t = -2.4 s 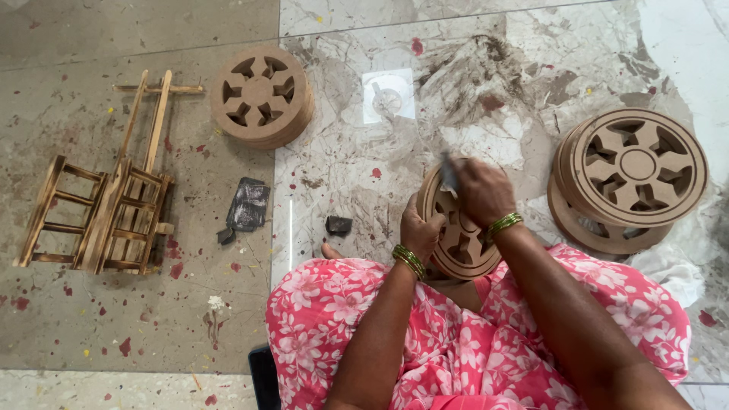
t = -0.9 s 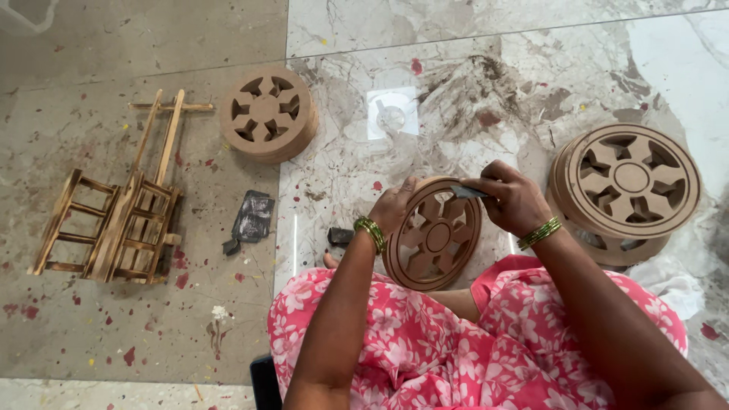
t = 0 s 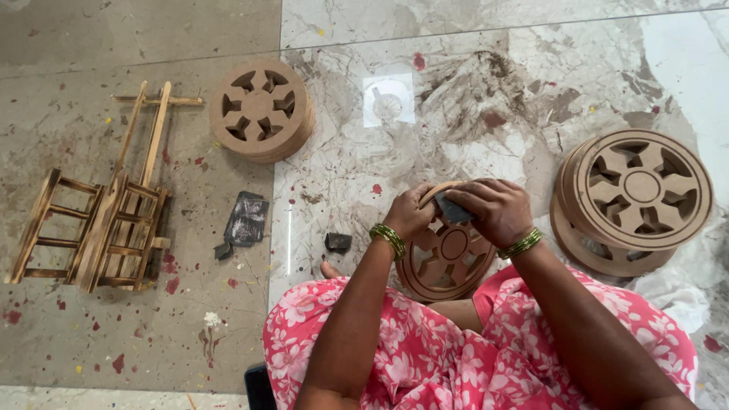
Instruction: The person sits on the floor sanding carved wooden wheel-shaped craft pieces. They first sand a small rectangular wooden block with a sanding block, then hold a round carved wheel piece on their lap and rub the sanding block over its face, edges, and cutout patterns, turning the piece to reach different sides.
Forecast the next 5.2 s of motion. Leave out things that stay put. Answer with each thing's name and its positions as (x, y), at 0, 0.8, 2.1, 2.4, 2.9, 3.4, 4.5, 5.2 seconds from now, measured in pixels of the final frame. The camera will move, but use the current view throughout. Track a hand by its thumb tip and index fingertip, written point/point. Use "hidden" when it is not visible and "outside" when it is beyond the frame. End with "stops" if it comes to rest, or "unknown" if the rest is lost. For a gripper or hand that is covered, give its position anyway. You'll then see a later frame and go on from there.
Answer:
carved wooden wheel: (451, 243) (451, 242) (445, 222) (437, 200) (423, 178) (425, 188) (427, 175) (440, 181)
dark grey sanding block: (453, 207) (451, 209) (488, 183) (486, 204) (478, 213) (480, 215) (455, 230) (516, 184)
left hand: (435, 204)/(439, 191) (440, 203)/(439, 187) (423, 188)/(415, 173) (409, 175)/(403, 166) (390, 175)/(380, 166) (398, 172)/(397, 182) (396, 184)/(409, 197) (437, 204)/(425, 205)
right hand: (456, 202)/(451, 193) (453, 199)/(449, 193) (489, 183)/(485, 176) (487, 203)/(490, 195) (468, 219)/(473, 221) (476, 221)/(482, 218) (450, 234)/(456, 233) (515, 184)/(517, 181)

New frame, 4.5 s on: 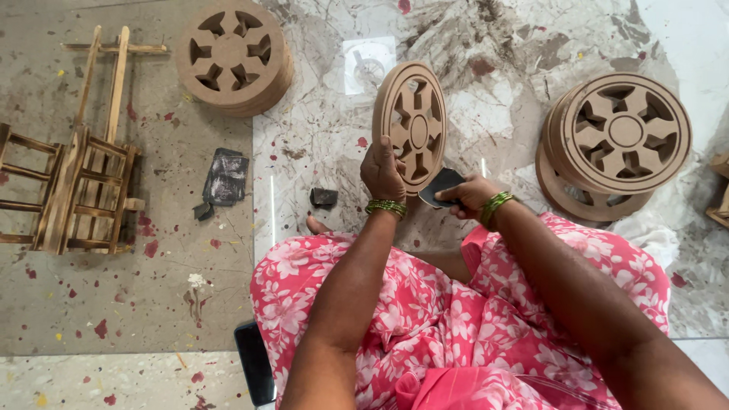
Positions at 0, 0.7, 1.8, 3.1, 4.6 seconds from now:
carved wooden wheel: (413, 130) (427, 135) (438, 180) (443, 178) (430, 167)
dark grey sanding block: (441, 188) (502, 137) (428, 169) (444, 153) (422, 166)
left hand: (382, 139)/(395, 153) (423, 159)/(412, 160) (385, 154)/(406, 177) (393, 153)/(413, 179) (368, 151)/(400, 169)
right hand: (436, 191)/(442, 190) (502, 138)/(503, 135) (428, 180)/(432, 173) (446, 172)/(442, 144) (425, 191)/(417, 165)

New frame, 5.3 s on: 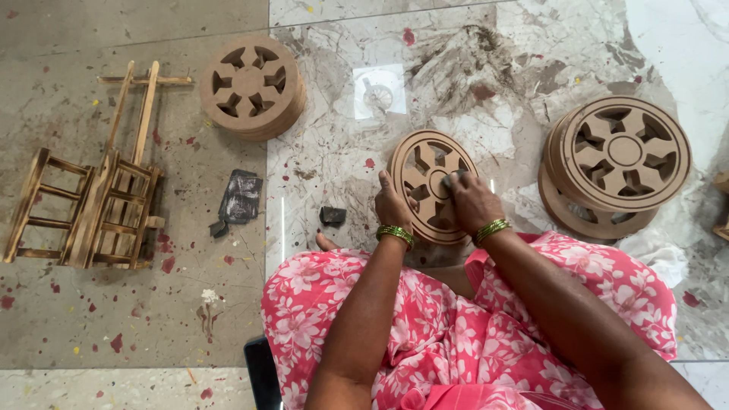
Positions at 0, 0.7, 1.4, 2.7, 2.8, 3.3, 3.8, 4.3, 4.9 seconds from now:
carved wooden wheel: (437, 186) (435, 185) (430, 177) (428, 178) (426, 179) (424, 179) (422, 185) (421, 193) (417, 173)
dark grey sanding block: (451, 181) (458, 196) (458, 193) (470, 183) (460, 185) (446, 194) (467, 184) (432, 200) (467, 183)
left hand: (379, 172)/(407, 189) (394, 170)/(403, 189) (395, 166)/(405, 183) (392, 165)/(402, 187) (388, 166)/(400, 186) (381, 167)/(395, 186) (386, 160)/(393, 181) (377, 175)/(390, 192) (374, 177)/(361, 172)
right hand: (453, 203)/(451, 172) (456, 209)/(457, 203) (457, 198)/(458, 185) (475, 183)/(476, 173) (473, 186)/(475, 179) (452, 211)/(446, 202) (473, 191)/(473, 180) (443, 210)/(446, 196) (471, 192)/(465, 187)

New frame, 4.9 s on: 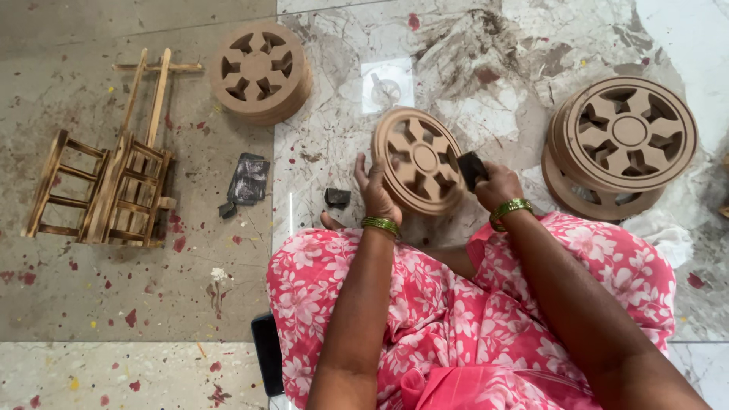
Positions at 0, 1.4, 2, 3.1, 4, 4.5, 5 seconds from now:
carved wooden wheel: (421, 159) (439, 183) (439, 185) (440, 184) (446, 184) stops
dark grey sanding block: (472, 170) (446, 200) (444, 201) (443, 212) (452, 200) stops
left hand: (379, 163)/(366, 159) (427, 181)/(417, 156) (421, 179)/(413, 158) stops
right hand: (476, 179)/(470, 174) (444, 202)/(446, 195) (439, 204)/(447, 197) (454, 210)/(443, 199) (450, 201)/(452, 193) stops

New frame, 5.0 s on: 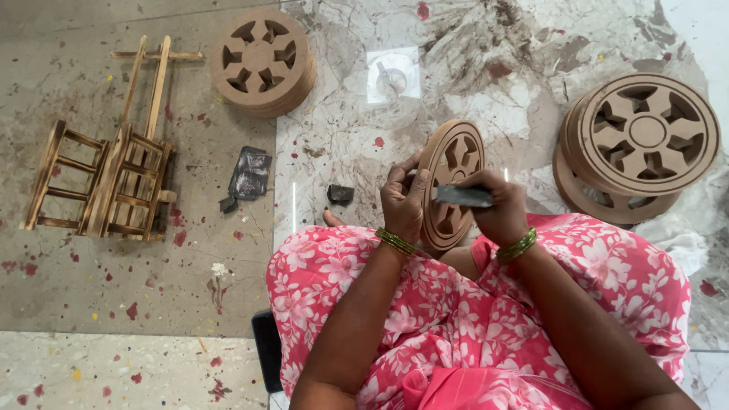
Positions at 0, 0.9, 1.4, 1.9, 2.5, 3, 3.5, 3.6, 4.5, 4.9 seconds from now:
carved wooden wheel: (453, 183) (441, 171) (432, 176) (438, 184) (450, 189) (464, 190) (465, 197) (478, 195) (438, 170) (445, 181)
dark grey sanding block: (461, 196) (467, 184) (481, 186) (498, 145) (462, 149) (491, 135) (488, 151) (542, 149) (493, 148) (420, 180)
left hand: (425, 173)/(421, 155) (406, 166)/(402, 153) (390, 160)/(394, 152) (410, 159)/(414, 168) (406, 163)/(428, 177) (463, 191)/(455, 176) (461, 195)/(458, 175) (463, 206)/(462, 179) (386, 164)/(398, 161) (386, 168)/(409, 160)
right hand: (460, 196)/(459, 190) (467, 185)/(472, 181) (482, 193)/(482, 183) (502, 147)/(496, 131) (463, 164)/(461, 132) (476, 147)/(485, 119) (494, 151)/(483, 135) (542, 153)/(534, 125) (497, 153)/(488, 137) (424, 196)/(421, 162)

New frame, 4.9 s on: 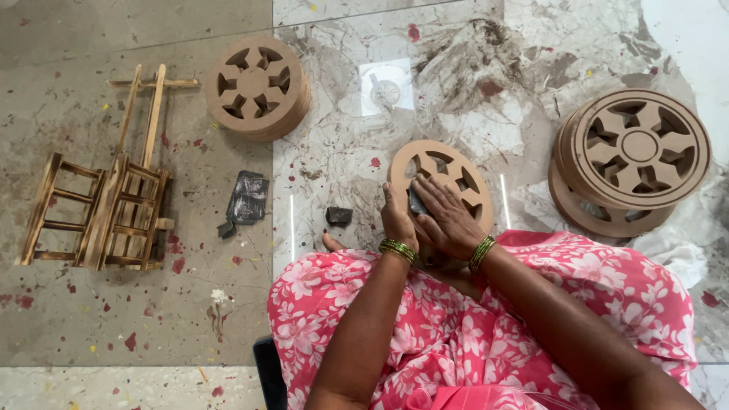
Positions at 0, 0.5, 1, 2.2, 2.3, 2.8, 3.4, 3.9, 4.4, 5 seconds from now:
dark grey sanding block: (418, 197) (437, 191) (464, 172) (447, 190) (445, 194) (441, 201) (449, 182) (451, 179) (463, 177) (433, 170)
left hand: (383, 186)/(406, 177) (402, 183)/(424, 179) (406, 178)/(429, 192) (397, 185)/(417, 181) (398, 184)/(419, 185) (394, 185)/(413, 182) (396, 183)/(416, 181) (396, 183)/(416, 179) (398, 183)/(413, 176) (406, 180)/(418, 188)
right hand: (422, 212)/(418, 179) (429, 204)/(431, 170) (469, 180)/(465, 152) (447, 221)/(449, 200) (450, 222)/(445, 199) (443, 228)/(439, 205) (452, 208)/(450, 191) (451, 204)/(451, 189) (471, 192)/(469, 175) (443, 193)/(435, 175)

